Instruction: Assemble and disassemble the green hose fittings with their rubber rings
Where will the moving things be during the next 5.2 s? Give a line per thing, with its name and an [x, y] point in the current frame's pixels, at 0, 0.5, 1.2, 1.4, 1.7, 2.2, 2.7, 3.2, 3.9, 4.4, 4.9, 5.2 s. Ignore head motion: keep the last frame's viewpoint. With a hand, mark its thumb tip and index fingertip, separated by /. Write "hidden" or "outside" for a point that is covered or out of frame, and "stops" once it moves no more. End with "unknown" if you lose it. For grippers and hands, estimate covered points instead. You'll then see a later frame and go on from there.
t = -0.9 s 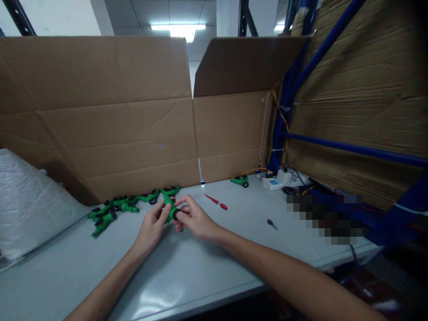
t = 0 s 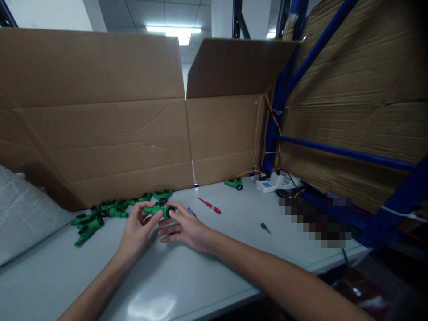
green Y-shaped hose fitting: [158, 212] [164, 214] [168, 217] [168, 216] [172, 215] [170, 218] [170, 221] [170, 219] [157, 216] [158, 217] [156, 219] [155, 220]
left hand: [162, 212]/[153, 207] [167, 220]/[166, 209] [171, 225]/[174, 212] [170, 224]/[171, 211] [171, 225]/[171, 210] [171, 225]/[174, 212] [171, 228]/[173, 217] [171, 227]/[172, 214] [162, 216]/[156, 209] [158, 215]/[157, 207] [163, 219]/[160, 210] [160, 214]/[157, 212]
right hand: [168, 211]/[166, 207] [169, 212]/[170, 203] [171, 219]/[165, 205] [171, 219]/[167, 201] [173, 216]/[166, 203] [174, 221]/[163, 204] [173, 223]/[163, 208] [173, 221]/[162, 207] [184, 203]/[180, 197] [180, 229]/[175, 232] [181, 228]/[181, 229] [182, 224]/[180, 226]

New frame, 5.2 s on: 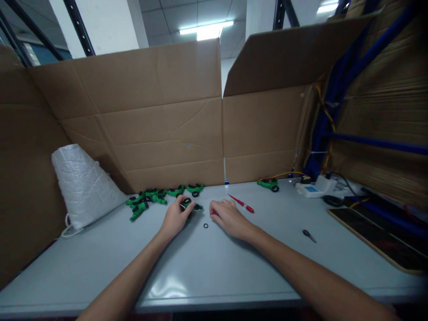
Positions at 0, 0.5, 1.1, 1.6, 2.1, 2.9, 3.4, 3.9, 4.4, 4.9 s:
green Y-shaped hose fitting: [190, 207] [196, 206] [197, 212] [198, 213] [197, 214] [194, 215] [194, 219] [194, 221] [198, 205] [200, 210]
small black rubber ring: [211, 213] [211, 204] [207, 200] [208, 202] [206, 201] [205, 201] [205, 202] [205, 206] [210, 201] [213, 204]
left hand: [194, 203]/[191, 201] [195, 200]/[195, 195] [204, 209]/[203, 199] [207, 213]/[208, 203] [204, 211]/[206, 203] [197, 202]/[204, 206] [196, 206]/[205, 209] [197, 207]/[207, 211] [191, 195]/[202, 204] [197, 201]/[202, 211]
right hand: [213, 215]/[212, 216] [211, 203]/[213, 204] [209, 204]/[209, 203] [209, 203]/[210, 203] [206, 205]/[205, 200] [206, 205]/[204, 203] [207, 207]/[204, 206] [208, 208]/[202, 208] [213, 200]/[211, 202] [214, 200]/[217, 208]

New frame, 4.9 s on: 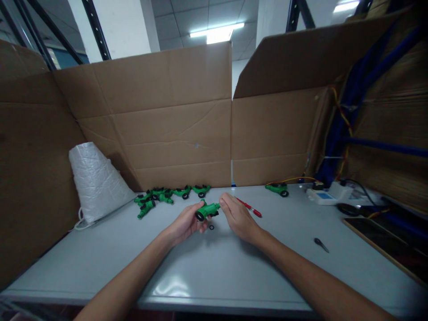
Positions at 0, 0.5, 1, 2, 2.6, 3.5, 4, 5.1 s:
green Y-shaped hose fitting: [207, 210] [207, 209] [209, 206] [200, 203] [200, 208] [194, 205] [199, 211] [202, 213]
small black rubber ring: [211, 226] [211, 226] [211, 226] [211, 226] [211, 226] [210, 226] [218, 206] [218, 201]
small black rubber ring: [220, 205] [221, 206] [222, 207] [214, 199] [213, 209] [205, 209] [210, 220] [213, 225]
left hand: [204, 202]/[209, 212] [206, 205]/[208, 200] [207, 210]/[210, 197] [198, 197]/[199, 193] [200, 198]/[203, 198] [194, 195]/[194, 192] [203, 203]/[203, 196] [208, 208]/[209, 201]
right hand: [222, 201]/[224, 210] [221, 201]/[225, 212] [219, 200]/[222, 211] [220, 203]/[215, 194] [214, 213]/[213, 212] [213, 229]/[213, 230] [220, 205]/[221, 207] [219, 200]/[221, 204]

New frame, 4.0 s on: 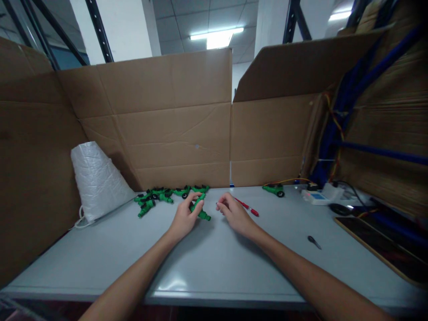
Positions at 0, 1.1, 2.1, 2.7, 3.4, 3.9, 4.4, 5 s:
small black rubber ring: [217, 205] [217, 200] [213, 202] [214, 202] [214, 203] hidden hidden [206, 198]
left hand: [203, 203]/[203, 196] [208, 207]/[209, 201] [211, 210]/[213, 205] [211, 212]/[214, 204] [212, 210]/[215, 204] [210, 208]/[213, 205] [207, 202]/[207, 204] [205, 199]/[204, 203]
right hand: [220, 204]/[220, 206] [219, 200]/[221, 203] [214, 205]/[215, 204] [214, 206]/[216, 201] [215, 206]/[208, 201] [214, 210]/[204, 197] [213, 214]/[204, 195] [215, 208]/[205, 196]

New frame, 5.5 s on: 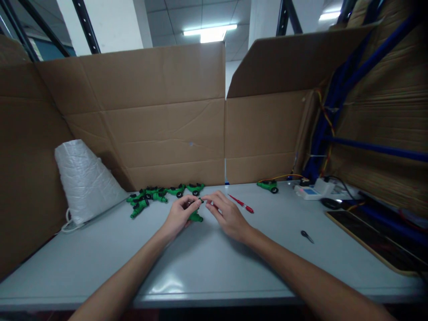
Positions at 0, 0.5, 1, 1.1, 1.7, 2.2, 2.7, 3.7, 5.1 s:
green Y-shaped hose fitting: [193, 212] [194, 213] [194, 214] [195, 214] [200, 214] [201, 213] [202, 214] [199, 215] [197, 214]
right hand: [208, 206]/[201, 202] [207, 207]/[200, 202] [206, 208]/[201, 206] [206, 208]/[202, 206] [207, 207]/[207, 206] [208, 207]/[206, 205] [209, 206]/[203, 204] [205, 211]/[203, 209] [207, 204]/[213, 212]

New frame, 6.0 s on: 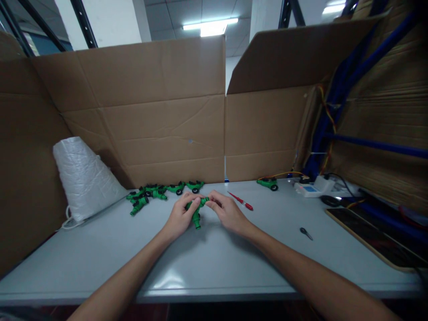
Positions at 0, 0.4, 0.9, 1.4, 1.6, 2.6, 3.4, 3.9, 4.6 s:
green Y-shaped hose fitting: [196, 211] [197, 213] [196, 208] [189, 201] [190, 203] [193, 201] stops
left hand: [200, 201]/[206, 199] [200, 201]/[205, 196] [197, 196]/[201, 194] [191, 192]/[194, 190] [192, 192]/[195, 193] [193, 192]/[190, 190] [195, 195]/[191, 191] [193, 193]/[191, 191] [196, 195]/[196, 195]

